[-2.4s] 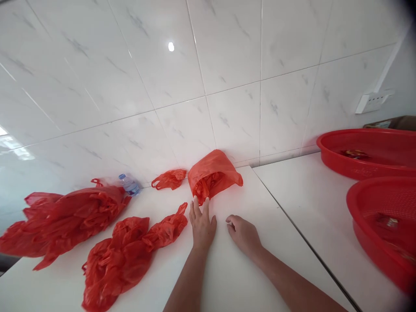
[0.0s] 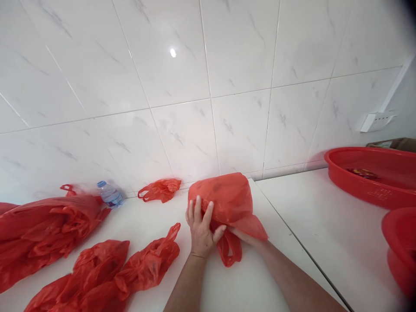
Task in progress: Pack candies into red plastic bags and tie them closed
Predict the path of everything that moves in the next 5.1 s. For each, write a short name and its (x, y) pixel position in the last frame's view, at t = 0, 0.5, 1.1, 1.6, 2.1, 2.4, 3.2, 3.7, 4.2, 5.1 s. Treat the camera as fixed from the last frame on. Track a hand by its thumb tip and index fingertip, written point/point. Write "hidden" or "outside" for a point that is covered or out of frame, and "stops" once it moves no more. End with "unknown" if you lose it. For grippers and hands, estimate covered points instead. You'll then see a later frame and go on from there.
red bag stuffed with spare bags: (222, 202) (213, 198) (223, 199) (225, 207) stops
red plastic bag for candies: (229, 244) (224, 228) (249, 270) (258, 273) (232, 284) (232, 281) (235, 263) (246, 251) (260, 266) (260, 273)
left hand: (220, 221)/(210, 202) (203, 213)/(197, 197) (214, 215)/(203, 197) (254, 291)/(245, 257) (232, 274)/(227, 268) (223, 270)/(218, 266) (190, 259)/(189, 259) (204, 263)/(191, 243) (227, 277)/(229, 268) (214, 265)/(214, 263)
right hand: (224, 223)/(223, 214) (231, 246)/(233, 255) (268, 252)/(268, 260) (276, 251)/(283, 265) outside outside (300, 251)/(296, 245) (306, 245)/(297, 234) (307, 251)/(299, 248) (279, 269)/(273, 269)

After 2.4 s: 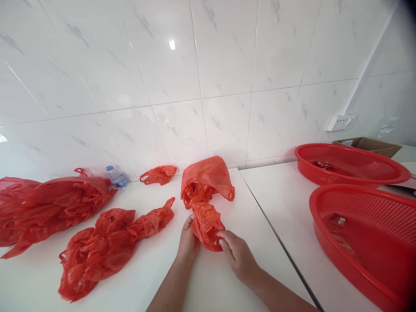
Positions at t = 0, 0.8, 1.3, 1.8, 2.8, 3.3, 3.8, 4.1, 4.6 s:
red plastic bag for candies: (207, 225) (212, 219) (221, 213) (228, 220) (227, 223) (226, 233) (228, 239) (231, 237) (221, 230)
left hand: (202, 220)/(200, 220) (181, 215)/(180, 216) (190, 217)/(182, 206) (206, 227)/(208, 223) (197, 218)/(197, 217) (195, 218)/(194, 225) (203, 222)/(204, 230) (213, 234)/(213, 237) (199, 217)/(198, 225)
right hand: (223, 242)/(215, 240) (257, 211)/(256, 209) (261, 207)/(257, 202) (259, 210)/(255, 208) (241, 222)/(238, 223) (252, 210)/(246, 224) (256, 208)/(254, 223) (255, 209)/(250, 213) (243, 226)/(239, 225)

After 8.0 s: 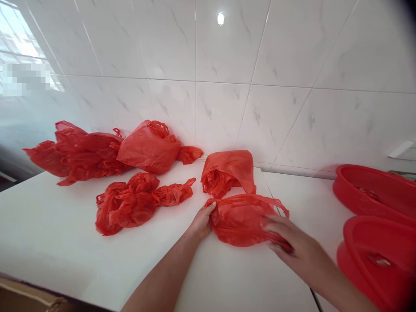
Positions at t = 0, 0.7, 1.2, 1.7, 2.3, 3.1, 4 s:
small red and silver candy packet: (382, 262) hidden hidden (395, 231) (256, 224) (262, 214) (243, 213)
left hand: (217, 203)/(219, 203) (219, 204)/(221, 202) (219, 204)/(222, 201) (220, 203)/(223, 200) (218, 204)/(224, 200) (218, 204)/(223, 201) (220, 216)/(220, 204)
right hand: (273, 241)/(267, 231) (342, 235)/(341, 224) unknown

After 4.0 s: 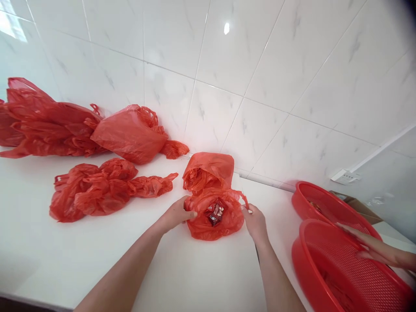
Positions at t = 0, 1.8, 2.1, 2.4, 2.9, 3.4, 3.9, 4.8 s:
red plastic bag for candies: (215, 214) (207, 217) (220, 199) (216, 207) (215, 223) (212, 227) (207, 231) (205, 234)
right hand: (243, 204)/(243, 206) (217, 246)/(226, 211) (232, 211)/(229, 206) (236, 212)/(237, 193) (234, 207)/(230, 207) (230, 207)/(224, 211) (212, 212)/(207, 205) (213, 219)/(211, 210)

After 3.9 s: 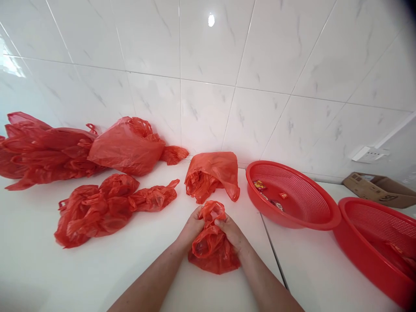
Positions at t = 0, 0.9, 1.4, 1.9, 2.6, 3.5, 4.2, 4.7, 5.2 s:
red plastic bag for candies: (213, 242) (212, 246) (213, 243) (214, 242) (221, 242) (222, 226) (225, 226) (225, 229) (227, 225)
left hand: (215, 219)/(213, 213) (203, 209)/(205, 216) (203, 210)/(208, 210) (207, 213)/(211, 212) (211, 228)/(219, 229) (195, 206)/(198, 208) (209, 216)/(209, 213) (203, 211)/(206, 220) (197, 214)/(199, 221)
right hand: (216, 220)/(210, 212) (219, 228)/(216, 218) (228, 216)/(223, 219) (217, 225)/(219, 216) (229, 223)/(226, 213) (247, 211)/(250, 205) (246, 210)/(242, 205) (243, 210)/(242, 211) (247, 210)/(251, 214)

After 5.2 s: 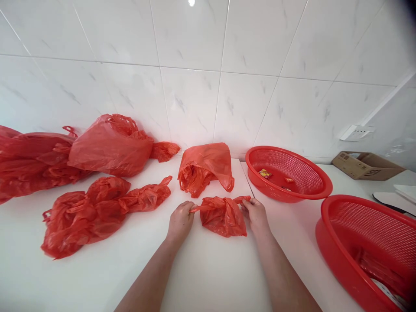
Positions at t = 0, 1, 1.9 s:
red plastic bag for candies: (222, 216) (220, 215) (211, 221)
left hand: (192, 208)/(194, 215) (186, 208)/(187, 213) (200, 220)/(207, 212)
right hand: (241, 199)/(245, 202) (250, 201)/(253, 203) (217, 221)/(212, 213)

